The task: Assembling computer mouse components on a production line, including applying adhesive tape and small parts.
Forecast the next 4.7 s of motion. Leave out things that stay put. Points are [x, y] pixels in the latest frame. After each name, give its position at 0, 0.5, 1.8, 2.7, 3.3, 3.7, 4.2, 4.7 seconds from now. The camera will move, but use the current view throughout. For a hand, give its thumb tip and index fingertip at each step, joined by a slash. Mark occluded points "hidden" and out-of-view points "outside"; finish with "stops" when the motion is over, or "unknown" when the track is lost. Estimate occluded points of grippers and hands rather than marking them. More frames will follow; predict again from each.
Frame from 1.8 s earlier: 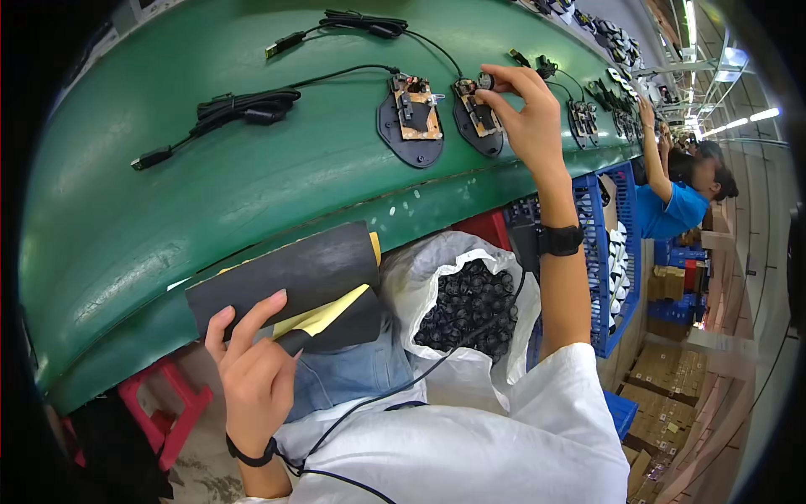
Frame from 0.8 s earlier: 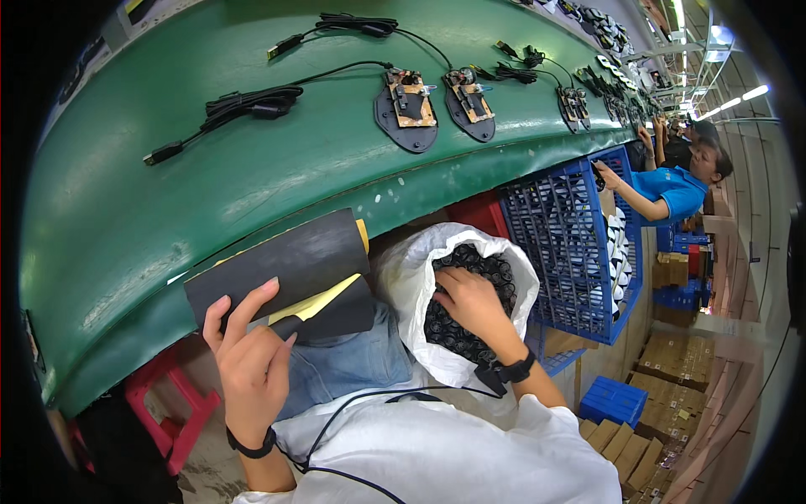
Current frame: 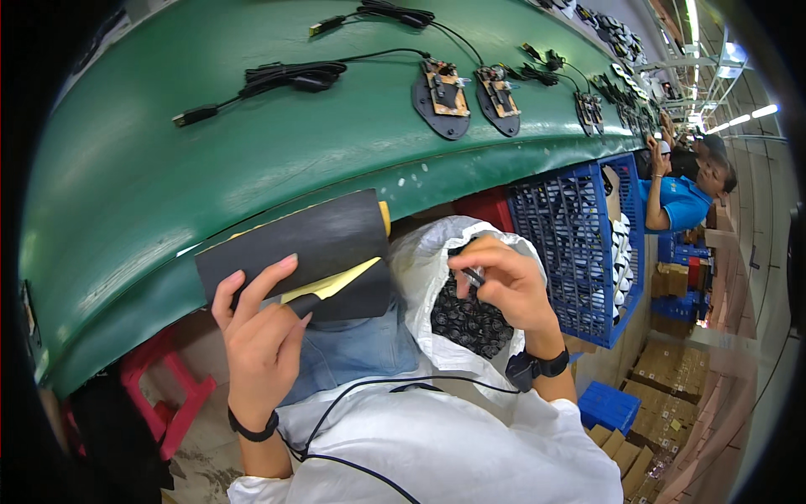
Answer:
black adhesive sheet with yellow backing: [322, 277] [318, 280] [318, 285] [317, 269] [321, 262] [316, 263] [307, 267] [298, 272]
white sack of scroll wheels: [463, 302] [463, 302] [463, 302] [463, 302] [463, 302] [461, 292] [454, 287] [474, 275]
black scroll wheel: [472, 276] [344, 219] [459, 68] [495, 69] stops
left hand: [297, 322]/[289, 330] [302, 319]/[290, 341] [292, 331]/[280, 340] [286, 319]/[275, 333] [288, 310]/[278, 325] [277, 308]/[263, 324] [268, 315]/[253, 332] [262, 321]/[254, 332]
right hand: [471, 291]/[452, 254] [365, 234]/[355, 198] [455, 78]/[461, 54] [487, 121]/[498, 101] [526, 221]/[563, 187] [501, 305]/[511, 289] [449, 277]/[447, 246] [491, 301]/[491, 297]

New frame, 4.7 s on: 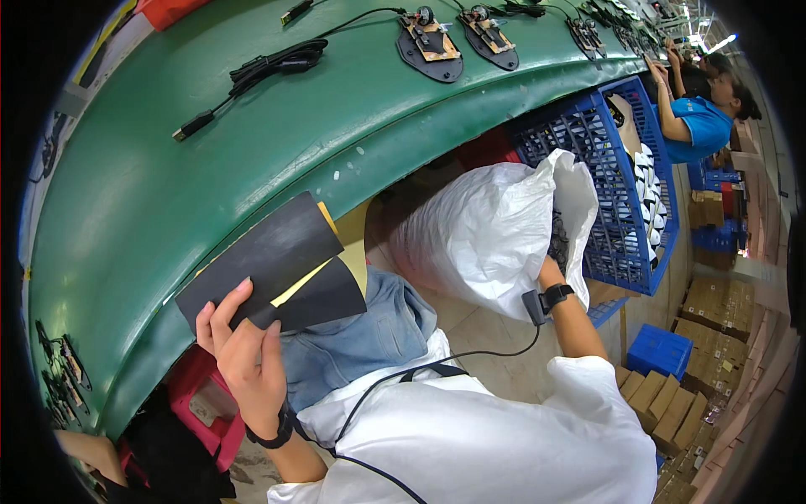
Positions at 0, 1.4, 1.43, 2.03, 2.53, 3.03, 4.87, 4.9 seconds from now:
black adhesive sheet with yellow backing: [296, 277] [294, 269] [294, 268] [291, 272] [295, 270] [290, 274] [317, 261] [319, 259]
wired mouse base with circuit board: hidden hidden hidden hidden hidden hidden [122, 318] [131, 301]
wired mouse base with circuit board: hidden hidden hidden hidden hidden hidden [108, 346] [113, 328]
left hand: [272, 332]/[265, 344] [262, 314]/[259, 318] [261, 314]/[258, 318] [266, 319]/[261, 330] [268, 322]/[265, 322] [267, 321]/[259, 330] [333, 304]/[334, 303] [334, 305]/[335, 306]
right hand: [521, 259]/[522, 255] [433, 303]/[450, 278] [432, 303]/[449, 277] [451, 196]/[490, 162] [471, 227]/[494, 192] [485, 269]/[482, 259] [108, 329]/[100, 350] [113, 313]/[104, 336]

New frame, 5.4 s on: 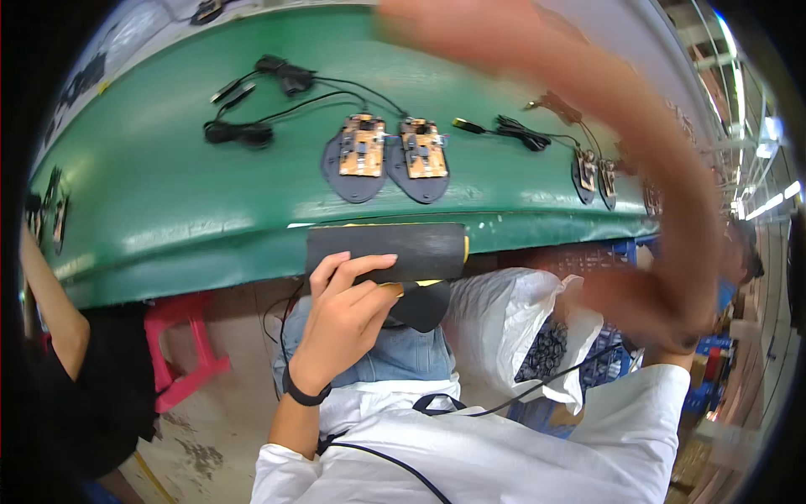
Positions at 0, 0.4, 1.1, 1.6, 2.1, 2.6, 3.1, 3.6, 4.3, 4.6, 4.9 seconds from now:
black adhesive sheet with yellow backing: [405, 277] [427, 291] [403, 290] [403, 298] [417, 293] [417, 296] [414, 294] [407, 277] [394, 287] stops
small black adhesive patch: hidden hidden [417, 306] [443, 230] [464, 168] [458, 161] [460, 161] [478, 158] stops
left hand: [391, 301]/[395, 294] [397, 316]/[390, 323] [394, 331]/[386, 326] [392, 326]/[387, 322] [399, 320]/[392, 312] [399, 323]/[388, 315] [395, 319]/[388, 312] [378, 308]/[371, 309] [372, 306]/[363, 310] [366, 300]/[363, 305] [363, 298]/[361, 304]
right hand: [482, 218]/[476, 91] [465, 314]/[463, 291] [412, 320]/[412, 299] [421, 330]/[423, 322] [479, 168]/[483, 164] [469, 161]/[474, 159] [458, 210]/[468, 177] [471, 290]/[475, 258] [443, 303]/[448, 290] [437, 308]/[445, 301] [437, 312]/[446, 308]

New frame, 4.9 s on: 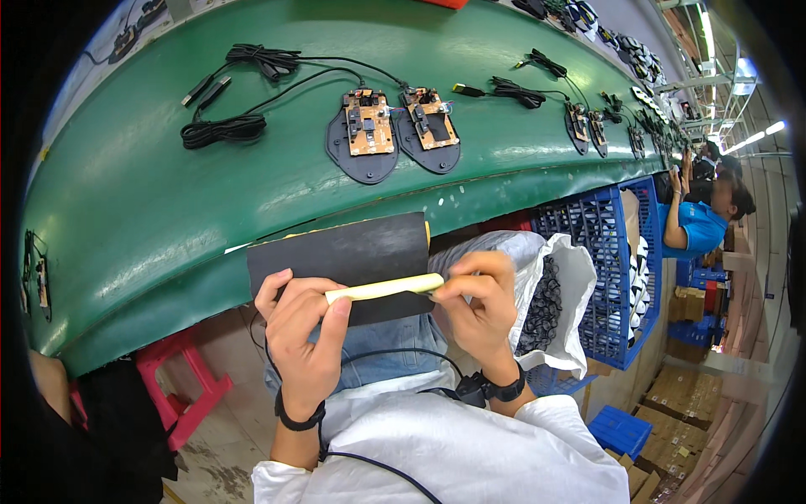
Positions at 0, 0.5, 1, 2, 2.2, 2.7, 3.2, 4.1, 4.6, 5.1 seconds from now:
black adhesive sheet with yellow backing: [374, 283] [373, 277] [373, 282] [377, 279] [379, 274] [373, 273] [377, 269] [373, 273] [368, 272] [364, 263]
red plastic bin: [443, 3] [443, 3] [443, 3] [443, 3] outside [564, 48] [598, 337] [595, 321] [602, 322] [653, 319]
small black adhesive patch: [424, 300] [412, 143] [394, 134] [427, 126] stops
left hand: [346, 299]/[345, 305] [356, 298]/[352, 307] [359, 305]/[352, 313] [362, 304]/[351, 317] [369, 299]/[359, 309] [354, 298]/[344, 308] [338, 283]/[333, 293] [331, 285]/[327, 295] [324, 283]/[320, 288] [322, 278]/[315, 286]
right hand: [429, 295]/[439, 290] [419, 132]/[432, 103] [398, 122]/[410, 91] outside outside [647, 142]/[646, 136] [627, 398]/[635, 388] [612, 378]/[620, 378] [605, 387]/[610, 390] [638, 393]/[641, 400]

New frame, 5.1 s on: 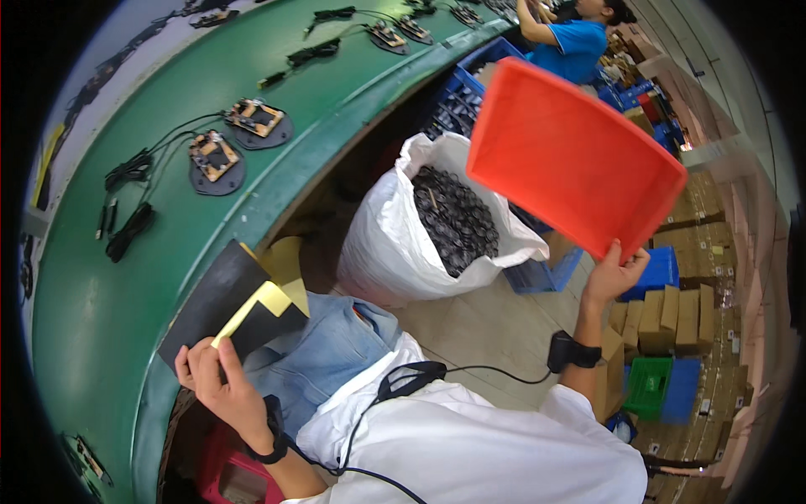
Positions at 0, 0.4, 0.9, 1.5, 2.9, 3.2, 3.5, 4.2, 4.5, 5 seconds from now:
black adhesive sheet with yellow backing: [247, 306] [254, 319] [250, 308] [258, 312] [252, 313] [255, 308] [257, 311] [252, 328] stops
red plastic bin: [573, 157] outside [136, 67] [136, 67] [136, 67] [136, 67] [136, 67] hidden hidden hidden
black scroll wheel: hidden hidden hidden hidden [330, 168] [224, 164] [241, 228] [227, 275] [233, 271] [276, 125]
left hand: [222, 340]/[226, 348] [254, 343]/[252, 358] [233, 340]/[237, 351] [232, 344]/[237, 349] [254, 334]/[251, 351] [262, 332]/[258, 346] [269, 337]/[260, 348] [260, 352]/[251, 375] [262, 351]/[254, 373] [258, 362]/[251, 382]
right hand: [617, 238]/[625, 242] [448, 72]/[436, 62] outside [437, 195]/[446, 197] [319, 180]/[300, 148] [217, 183]/[193, 139] [236, 240]/[215, 217] [242, 287]/[204, 267] [244, 290]/[199, 280] [286, 130]/[258, 118]

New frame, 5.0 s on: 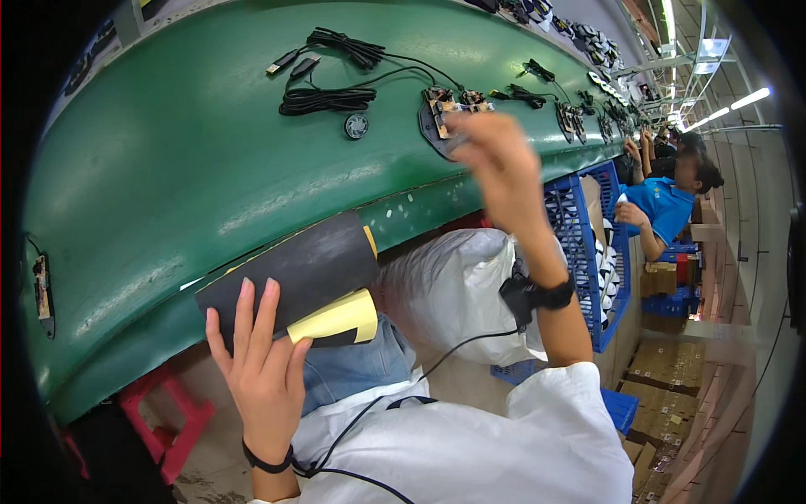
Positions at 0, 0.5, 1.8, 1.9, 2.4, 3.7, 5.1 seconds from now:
black adhesive sheet with yellow backing: [321, 306] [324, 308] [321, 310] [323, 307] [326, 308] [331, 306] [331, 287]
black scroll wheel: [458, 139] [493, 95] [505, 98] [505, 98] [505, 98] [505, 98] hidden
black scroll wheel: [356, 126] [356, 126] [330, 242] [331, 247] [455, 127] [488, 100] hidden
left hand: [301, 343]/[283, 360] [301, 342]/[282, 362] [307, 342]/[286, 358] [309, 341]/[288, 357] [297, 343]/[280, 362] [313, 342]/[292, 359] [337, 331]/[319, 336]
right hand: [463, 150]/[453, 122] [491, 105]/[489, 80] [339, 262]/[323, 229] [341, 267]/[326, 231] [458, 150]/[452, 122] [485, 183]/[477, 166] [353, 259]/[336, 219]

